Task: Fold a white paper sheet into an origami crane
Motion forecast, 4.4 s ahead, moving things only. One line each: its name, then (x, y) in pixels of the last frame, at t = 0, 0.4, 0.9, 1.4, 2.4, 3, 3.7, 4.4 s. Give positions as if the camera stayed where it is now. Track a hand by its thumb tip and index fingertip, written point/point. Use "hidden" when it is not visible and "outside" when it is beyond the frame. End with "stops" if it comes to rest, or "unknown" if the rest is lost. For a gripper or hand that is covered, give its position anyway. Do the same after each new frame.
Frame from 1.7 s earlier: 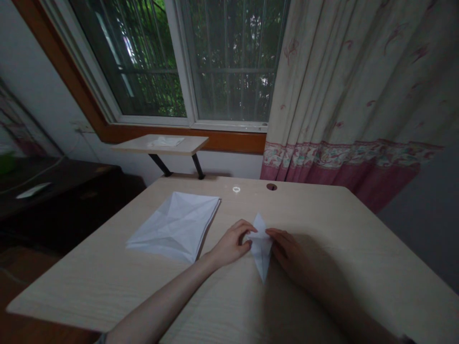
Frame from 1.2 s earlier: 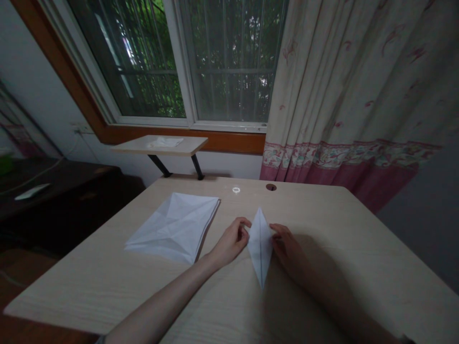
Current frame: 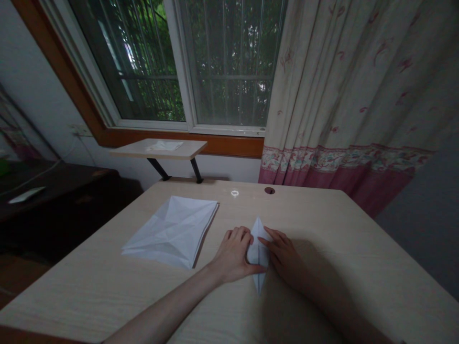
folded white origami paper: (258, 252) (258, 252) (259, 245) (259, 243) (260, 239) (261, 242) stops
left hand: (263, 273)/(253, 245) (257, 267)/(254, 244) (248, 257)/(255, 239) (243, 247)/(257, 243) (253, 248)/(255, 249) (253, 250)/(254, 252) (256, 250)/(255, 248) (253, 245)/(256, 248)
right hand: (274, 251)/(259, 240) (276, 251)/(259, 239) (276, 251)/(263, 241) (276, 252)/(262, 243) (275, 251)/(264, 248) (273, 250)/(268, 253) (273, 248)/(267, 246) (281, 252)/(268, 248)

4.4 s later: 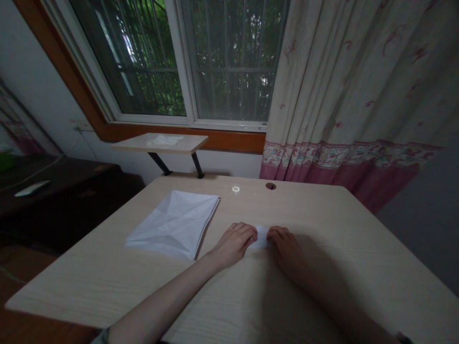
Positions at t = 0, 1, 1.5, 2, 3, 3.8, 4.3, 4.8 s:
left hand: (254, 239)/(256, 241) (256, 247)/(263, 245) (250, 240)/(260, 239) (253, 241)/(258, 238) (248, 243)/(261, 239) (256, 247)/(259, 242) (254, 252)/(259, 247) (256, 246)/(258, 248)
right hand: (282, 245)/(268, 242) (284, 247)/(267, 235) (283, 248)/(266, 242) (281, 252)/(269, 254) (279, 244)/(266, 239) (273, 246)/(263, 245) (270, 250)/(262, 252) (272, 246)/(265, 245)

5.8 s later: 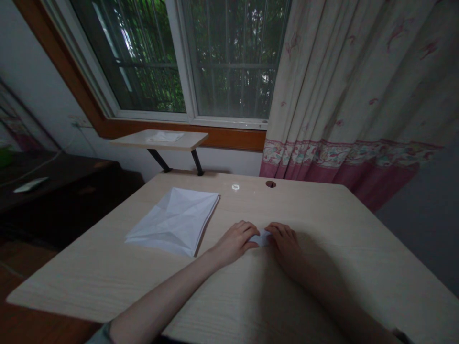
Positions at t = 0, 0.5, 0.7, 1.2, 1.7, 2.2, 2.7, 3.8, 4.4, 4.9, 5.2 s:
left hand: (259, 245)/(261, 238) (258, 246)/(263, 238) (259, 247)/(263, 240) (258, 247)/(263, 244) (256, 241)/(262, 242) (257, 236)/(258, 239) (255, 237)/(250, 233) (257, 237)/(250, 233) (255, 245)/(256, 237) (257, 250)/(255, 242) (258, 248)/(254, 242)
right hand: (277, 238)/(266, 232) (280, 241)/(266, 231) (280, 241)/(266, 232) (279, 244)/(263, 234) (271, 245)/(260, 240) (272, 243)/(262, 239) (271, 243)/(263, 236) (275, 240)/(264, 235) (270, 243)/(261, 243) (269, 245)/(260, 246) (271, 245)/(260, 246)

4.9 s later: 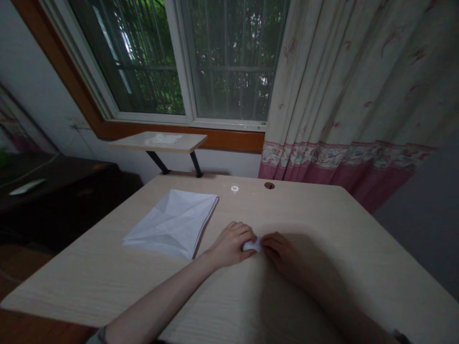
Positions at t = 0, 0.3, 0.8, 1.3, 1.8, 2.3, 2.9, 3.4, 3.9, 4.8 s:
left hand: (256, 252)/(254, 244) (257, 250)/(253, 244) (257, 252)/(258, 239) (257, 253)/(257, 240) (256, 251)/(257, 233) (254, 250)/(258, 241) (250, 243)/(257, 242) (248, 244)/(257, 241) (248, 251)/(258, 241) (255, 245)/(257, 243)
right hand: (267, 247)/(259, 248) (269, 247)/(259, 248) (271, 247)/(258, 247) (274, 243)/(263, 241) (274, 245)/(259, 239) (270, 243)/(259, 240) (269, 244)/(265, 251) (273, 243)/(263, 239) (272, 247)/(258, 237) (272, 245)/(263, 234)

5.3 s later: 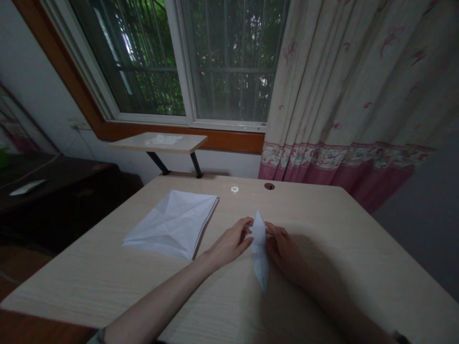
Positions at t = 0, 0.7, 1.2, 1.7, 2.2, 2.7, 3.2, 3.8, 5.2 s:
folded white origami paper: (259, 248) (259, 249) (259, 251) (260, 249) (260, 246) (262, 250) (266, 248) (267, 236) (261, 250)
left hand: (251, 240)/(253, 222) (252, 239)/(258, 230) (255, 246)/(257, 233) (254, 242)/(256, 233) (255, 240)/(256, 232) (256, 246)/(258, 235) (256, 242)/(260, 232) (252, 239)/(260, 228) (252, 235)/(254, 228)
right hand: (272, 242)/(264, 223) (272, 242)/(260, 227) (270, 245)/(259, 232) (269, 243)/(263, 226) (268, 241)/(265, 241) (267, 241)/(268, 241) (268, 239)/(268, 239) (274, 240)/(268, 234) (271, 248)/(258, 245)

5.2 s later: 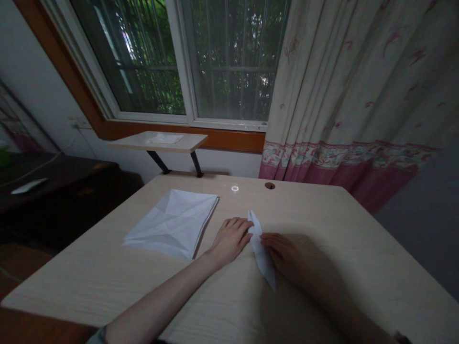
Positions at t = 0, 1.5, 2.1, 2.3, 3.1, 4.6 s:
folded white origami paper: (261, 249) (258, 252) (259, 239) (259, 237) (258, 233) (258, 231)
left hand: (252, 234)/(254, 227) (247, 255)/(257, 245) (252, 252)/(257, 243) (251, 247)/(257, 233) (252, 243)/(259, 226) (256, 242)/(256, 231)
right hand: (272, 248)/(258, 245) (271, 250)/(262, 251) (272, 250)/(262, 244) (270, 245)/(263, 233) (270, 241)/(262, 225) (270, 238)/(267, 238)

